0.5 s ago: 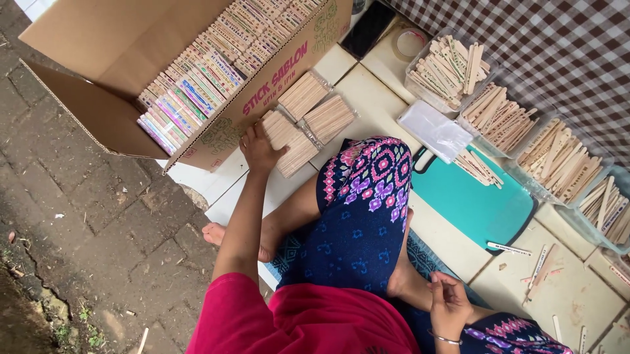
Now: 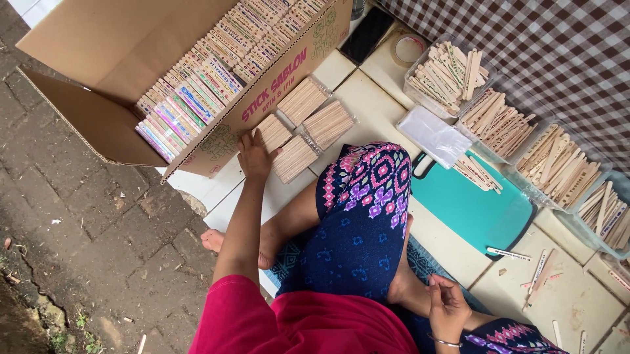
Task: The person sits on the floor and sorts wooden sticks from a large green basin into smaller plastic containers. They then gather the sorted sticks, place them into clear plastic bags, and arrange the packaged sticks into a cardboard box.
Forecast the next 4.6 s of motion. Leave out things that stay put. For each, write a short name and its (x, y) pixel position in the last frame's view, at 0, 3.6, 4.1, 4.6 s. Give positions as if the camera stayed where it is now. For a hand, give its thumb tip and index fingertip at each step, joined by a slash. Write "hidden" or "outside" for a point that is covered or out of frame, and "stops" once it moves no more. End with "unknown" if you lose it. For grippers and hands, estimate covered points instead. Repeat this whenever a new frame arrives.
right hand: (432, 281)/(435, 277) outside outside outside

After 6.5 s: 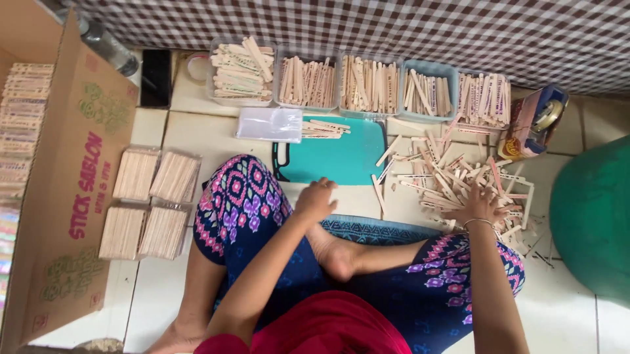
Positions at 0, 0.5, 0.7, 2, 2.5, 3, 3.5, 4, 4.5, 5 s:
large handful of loose wooden sticks: (463, 187) (469, 191) (469, 191) (472, 168) (505, 171) stops
small bundle of wooden sticks: hidden hidden hidden hidden (453, 178) (489, 169) (443, 172) (432, 170) (463, 172) (435, 179)
clear plastic bag: hidden (353, 177) (346, 176) (347, 171) (335, 174) (338, 173) (336, 168) (340, 172) stops
left hand: (338, 204)/(336, 190) (358, 186)/(365, 170) (335, 196)/(341, 184) (345, 179)/(350, 161) (336, 189)/(340, 166) (411, 206)/(407, 181) (346, 193)/(340, 167) (344, 192)/(344, 167) (402, 215)/(395, 159) (435, 199)/(436, 182)
right hand: (437, 218)/(472, 181) (380, 210)/(380, 197) (402, 206)/(407, 183) (450, 198)/(463, 178) (436, 189)/(450, 175) (470, 173)/(492, 164) (427, 170)/(438, 167) (412, 188)/(433, 175) (439, 177)/(459, 167) (420, 175)/(445, 166)

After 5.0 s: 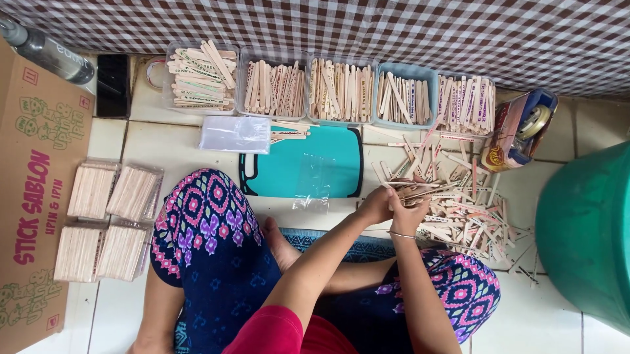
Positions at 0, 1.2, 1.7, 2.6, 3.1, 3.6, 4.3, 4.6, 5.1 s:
small bundle of wooden sticks: (408, 193) (400, 177) (392, 161) (396, 202) (380, 203) (364, 184) (333, 232) (317, 214) (296, 227)
left hand: (409, 213)/(411, 195) (417, 178)/(405, 165) (413, 165)/(402, 153) (396, 216)/(398, 194) (392, 211)/(392, 205) (375, 174)/(363, 172) (342, 224)/(342, 219) (334, 212)/(333, 209) (306, 232)/(305, 222)
right hand: (391, 190)/(418, 180) (422, 179)/(408, 177) (437, 179)/(437, 180) (406, 185)/(406, 179) (377, 192)/(376, 176) (368, 205)/(377, 183) (327, 231)/(338, 210) (327, 229)/(330, 212) (312, 240)/(317, 232)

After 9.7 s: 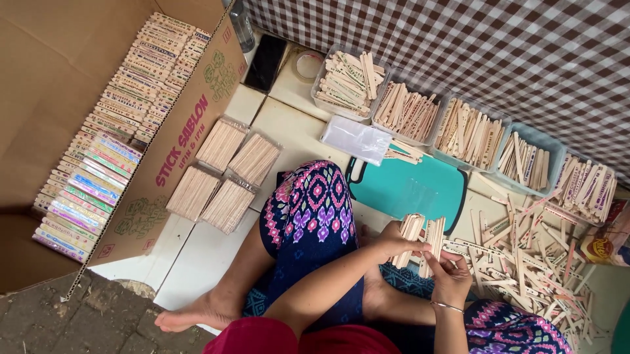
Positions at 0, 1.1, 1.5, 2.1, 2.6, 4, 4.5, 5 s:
left hand: (430, 247)/(428, 231) (429, 235)/(426, 235) (428, 245)/(423, 240) (425, 245)/(420, 238) (426, 246)/(405, 242) (422, 246)/(412, 238) stops
right hand: (429, 253)/(441, 253) (419, 252)/(435, 251) (428, 251)/(440, 251) (426, 253)/(443, 250) (425, 252)/(439, 252) (418, 252)/(434, 248) (414, 250)/(432, 249) (413, 251)/(430, 248)

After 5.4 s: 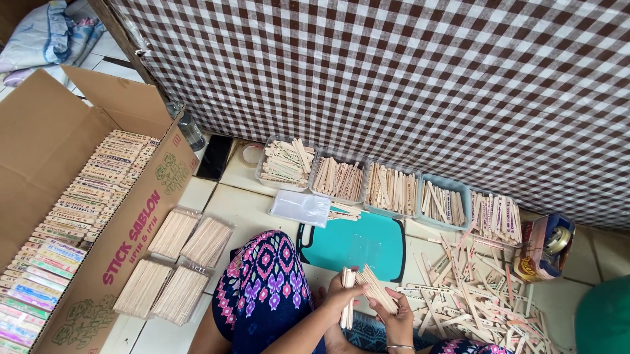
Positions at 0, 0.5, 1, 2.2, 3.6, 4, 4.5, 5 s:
left hand: (369, 284)/(361, 274) (366, 281)/(361, 268) (370, 287)/(364, 268) (369, 287)/(365, 276) (372, 290)/(368, 286) (371, 286)/(363, 285) (373, 287)/(367, 286) (372, 291)/(367, 290)
right hand: (371, 301)/(383, 290) (384, 294)/(383, 296) (387, 293)/(385, 295) (377, 300)/(378, 299) (369, 293)/(401, 269) (363, 295)/(390, 267) stops

